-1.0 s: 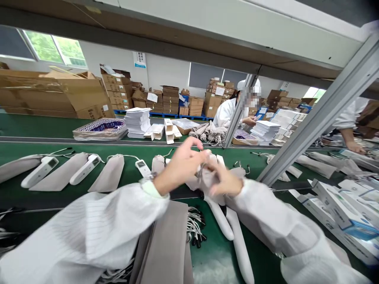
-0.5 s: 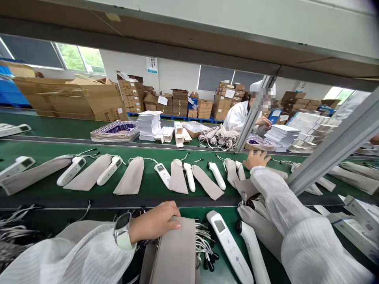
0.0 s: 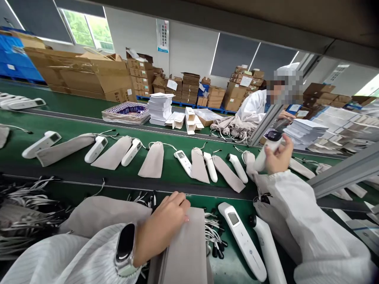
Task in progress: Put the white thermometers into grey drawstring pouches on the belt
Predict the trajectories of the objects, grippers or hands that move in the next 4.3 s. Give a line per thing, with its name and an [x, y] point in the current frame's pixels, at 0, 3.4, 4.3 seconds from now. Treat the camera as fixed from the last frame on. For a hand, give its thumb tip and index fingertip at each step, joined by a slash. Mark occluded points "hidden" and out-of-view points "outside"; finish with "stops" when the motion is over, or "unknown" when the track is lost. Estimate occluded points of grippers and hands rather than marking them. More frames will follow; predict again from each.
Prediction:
white thermometer: [131, 151] [131, 151] [219, 164]
left hand: [184, 215]/[188, 218] [233, 245]/[239, 219] [193, 231]/[183, 218]

